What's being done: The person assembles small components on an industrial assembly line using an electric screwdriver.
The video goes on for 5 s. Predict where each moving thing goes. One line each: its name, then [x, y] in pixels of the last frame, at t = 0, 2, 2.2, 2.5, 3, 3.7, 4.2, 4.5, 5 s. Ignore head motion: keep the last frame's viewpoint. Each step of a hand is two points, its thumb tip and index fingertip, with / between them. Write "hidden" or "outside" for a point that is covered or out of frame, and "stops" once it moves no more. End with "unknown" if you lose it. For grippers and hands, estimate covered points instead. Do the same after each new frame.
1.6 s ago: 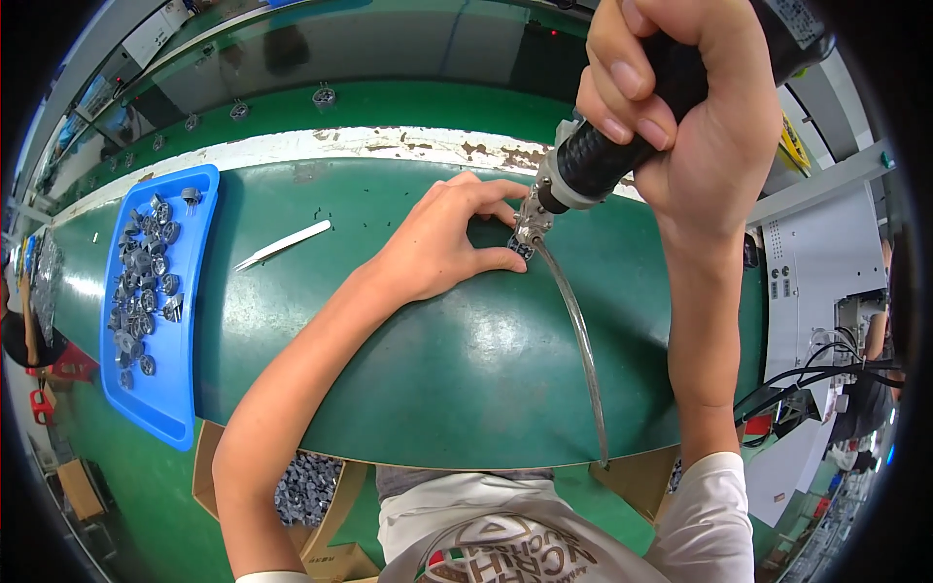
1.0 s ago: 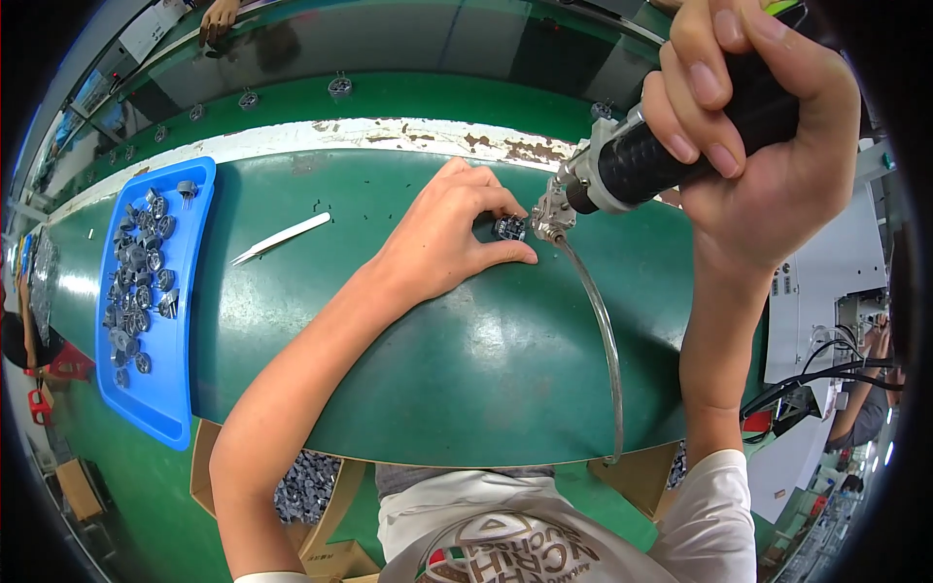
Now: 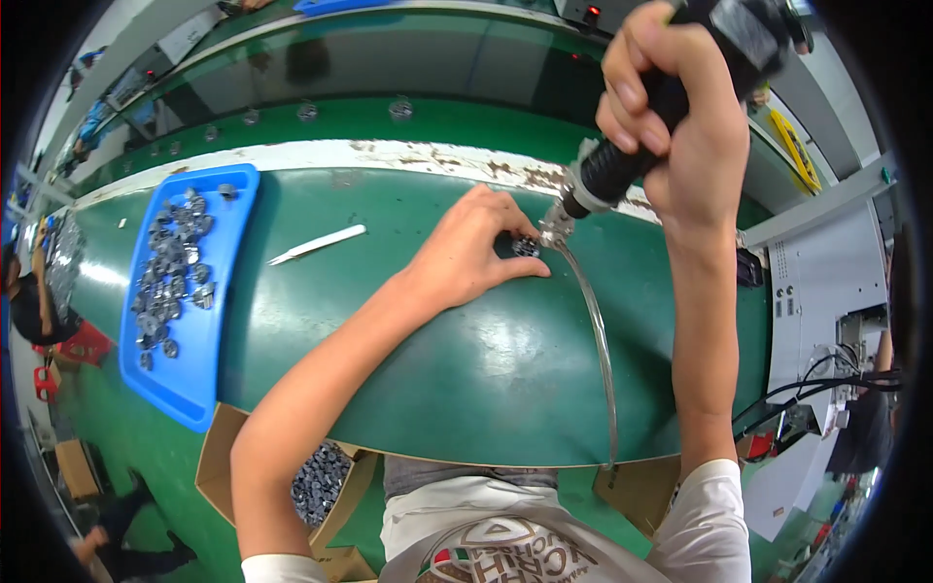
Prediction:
black electric screwdriver: [644, 134] [684, 182] [678, 175] [660, 158] [736, 196] [683, 183] [679, 181] [664, 170] [746, 188]
small round grey component: [399, 109] [543, 263] [544, 263] [545, 263] [538, 253] [534, 253] [536, 254] [533, 254] [503, 258]
left hand: [542, 271]/[520, 236] [535, 285]/[537, 255] [536, 284]/[538, 253] [534, 282]/[537, 252] [548, 285]/[514, 244] [546, 283]/[511, 244] [547, 284]/[511, 245] [545, 278]/[510, 244] [502, 277]/[479, 246]
right hand: [652, 23]/[637, 49] [737, 54]/[685, 56] [728, 53]/[676, 59] [660, 29]/[622, 42] [836, 132]/[805, 90] [746, 74]/[717, 63] [727, 69]/[699, 65] [693, 48]/[665, 48] [827, 118]/[779, 54]

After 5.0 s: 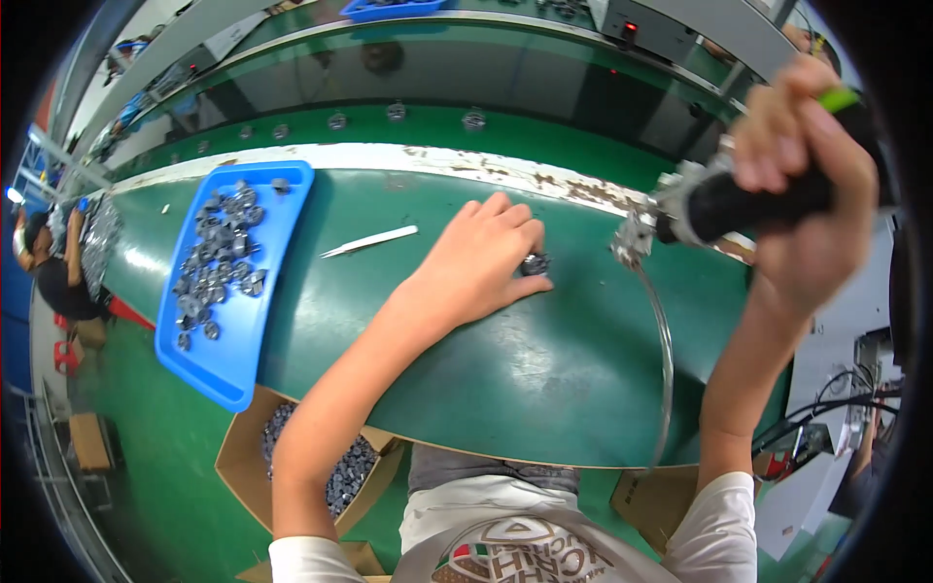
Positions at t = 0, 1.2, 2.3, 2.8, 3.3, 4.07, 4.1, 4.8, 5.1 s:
black electric screwdriver: [744, 198] [776, 222] [688, 213] [687, 210] [674, 185] [705, 207] [705, 209] [685, 198] [687, 196]
small round grey component: [397, 111] [573, 272] [574, 280] [573, 280] [572, 279] [561, 268] [562, 269] [567, 266] [547, 272]
left hand: [533, 282]/[513, 253] [562, 287]/[553, 258] [574, 305]/[556, 276] [572, 304]/[558, 276] [575, 304]/[549, 276] [570, 289]/[537, 264] [571, 289]/[538, 264] [570, 285]/[543, 264] [563, 283]/[536, 265]

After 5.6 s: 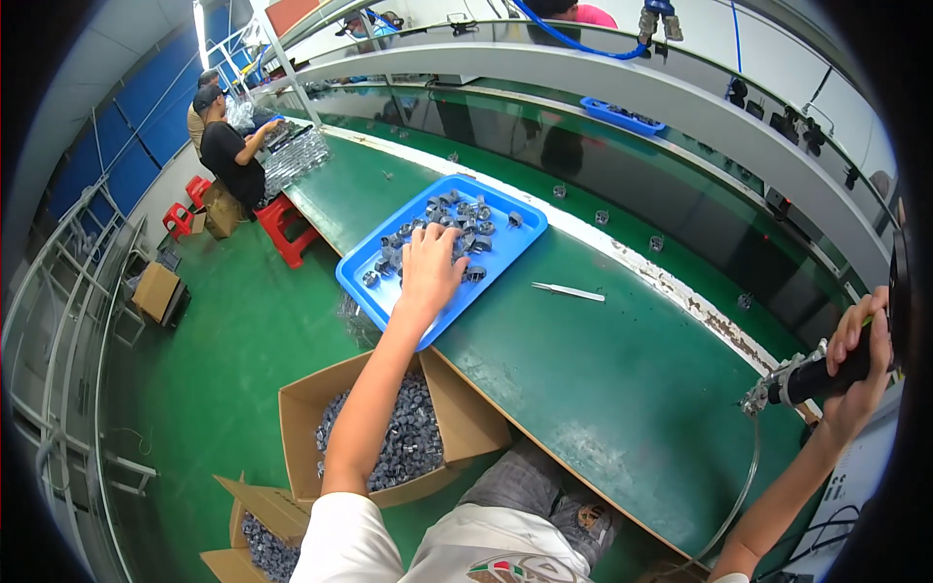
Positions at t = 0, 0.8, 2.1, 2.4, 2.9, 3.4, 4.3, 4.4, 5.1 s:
black electric screwdriver: [828, 372] [820, 361] [821, 371] [808, 351] [790, 337] [784, 334] [816, 376] [804, 358] [784, 330]
small round grey component: [601, 217] hidden [695, 373] [699, 370] [699, 371] [702, 371] [704, 375] stops
left hand: [468, 259]/[464, 235] [609, 236]/[601, 219] [686, 391]/[695, 371] [682, 388]/[689, 382] [681, 383]/[688, 373] [682, 383]/[688, 374] [683, 388]/[693, 379] stops
right hand: [878, 316]/[869, 306] [853, 304]/[848, 306] [869, 320]/[858, 323] [874, 302]/[854, 295] [860, 299]/[834, 285] [838, 266]/[817, 275] [887, 340]/[867, 324] [875, 307]/[851, 294] [836, 251]/[817, 264]

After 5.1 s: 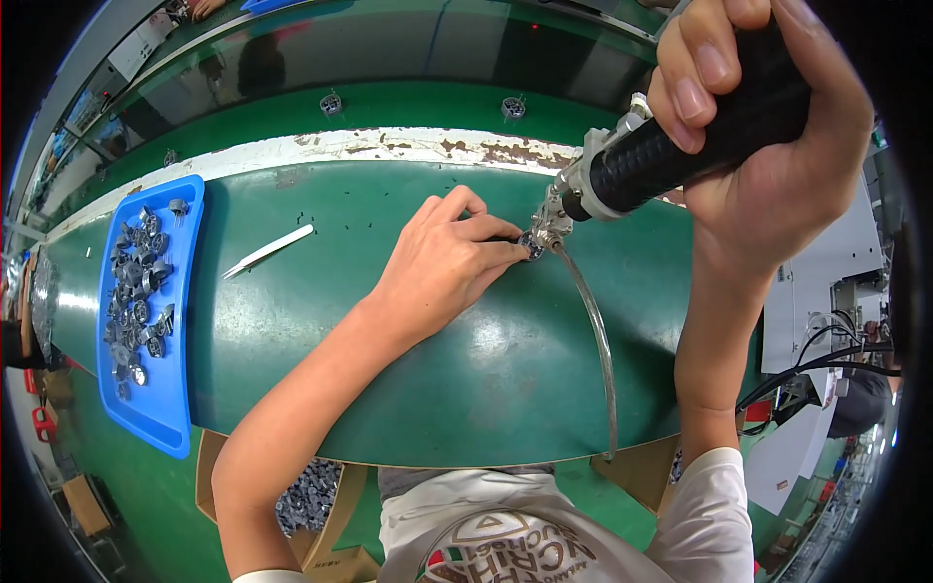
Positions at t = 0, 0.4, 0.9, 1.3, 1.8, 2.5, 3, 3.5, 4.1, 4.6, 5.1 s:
black electric screwdriver: [674, 146] [654, 131] [785, 184] [809, 153] [815, 150] [699, 162] [662, 153] [635, 133] [694, 153] [669, 148] [652, 148]
small round grey component: [531, 245] [532, 244] [460, 225] hidden hidden hidden hidden hidden hidden hidden hidden
small round grey component: [331, 103] [331, 103] [331, 103] [331, 103] [392, 88] [517, 254] [517, 254] [518, 254] [502, 242] stops
left hand: [505, 264]/[523, 247] [508, 263]/[524, 245] [450, 247]/[442, 235] [178, 234]/[166, 226] [396, 115]/[379, 100] [508, 281]/[508, 240] [511, 280]/[512, 241] [517, 280]/[503, 240] [519, 279]/[475, 231] stops

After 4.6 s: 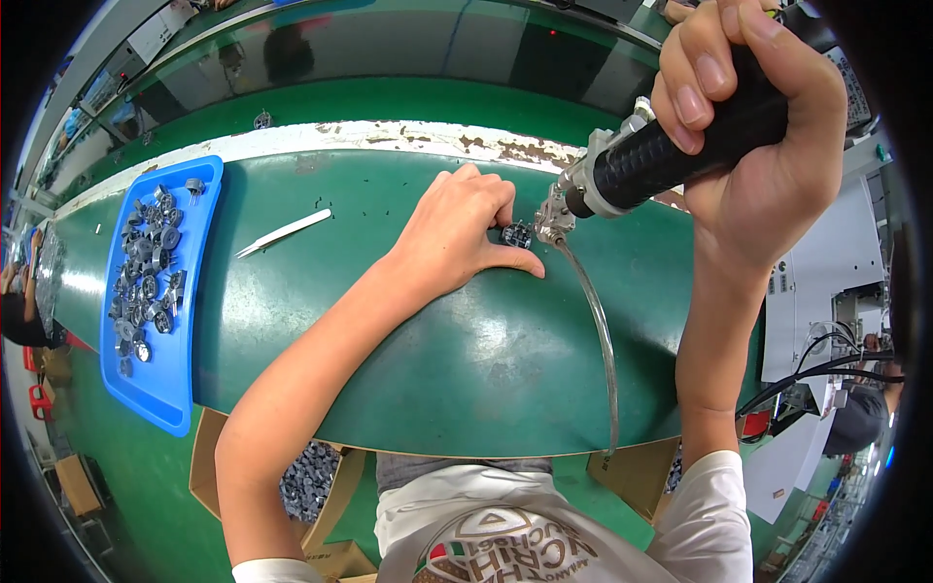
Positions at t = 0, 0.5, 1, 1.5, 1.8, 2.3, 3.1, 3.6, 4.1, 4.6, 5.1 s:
black electric screwdriver: [678, 146] [663, 146] [685, 126] [805, 164] [786, 166] [783, 171] hidden hidden [690, 159] [718, 166] [713, 164]
small round grey component: [518, 235] [517, 236] [510, 236] [168, 209] hidden hidden hidden hidden hidden hidden hidden
small round grey component: [262, 121] [262, 121] [262, 121] [262, 121] [275, 111] [498, 205] [519, 245] stops
left hand: [532, 274]/[490, 226] [533, 274]/[490, 229] [520, 261]/[478, 230] [190, 204]/[172, 183] [307, 124]/[291, 113] [485, 212]/[489, 184] [518, 266]/[520, 225] [521, 265]/[513, 229] [525, 273]/[521, 224] [517, 241]/[518, 228] [515, 242]/[517, 226]
right hand: outside/[732, 33] outside/[713, 18] [738, 4]/[710, 20] unknown

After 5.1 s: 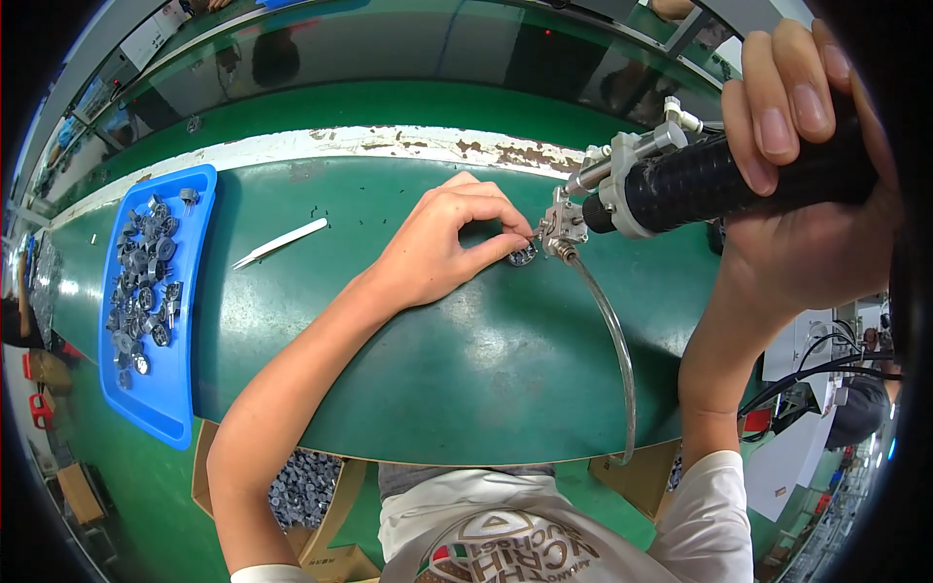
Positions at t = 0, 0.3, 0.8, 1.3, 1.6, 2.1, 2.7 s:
black electric screwdriver: [722, 176] [704, 162] [680, 158] [647, 149] [678, 148] [709, 168] [679, 161]
small round grey component: [522, 252] [523, 251] [523, 251] [523, 251] [528, 249] [516, 235] [512, 236]
left hand: [515, 248]/[517, 232] [511, 272]/[514, 233] [513, 270]/[510, 237] [515, 268]/[508, 238] [519, 266]/[504, 238] [521, 261]/[500, 227] [522, 263]/[491, 225]

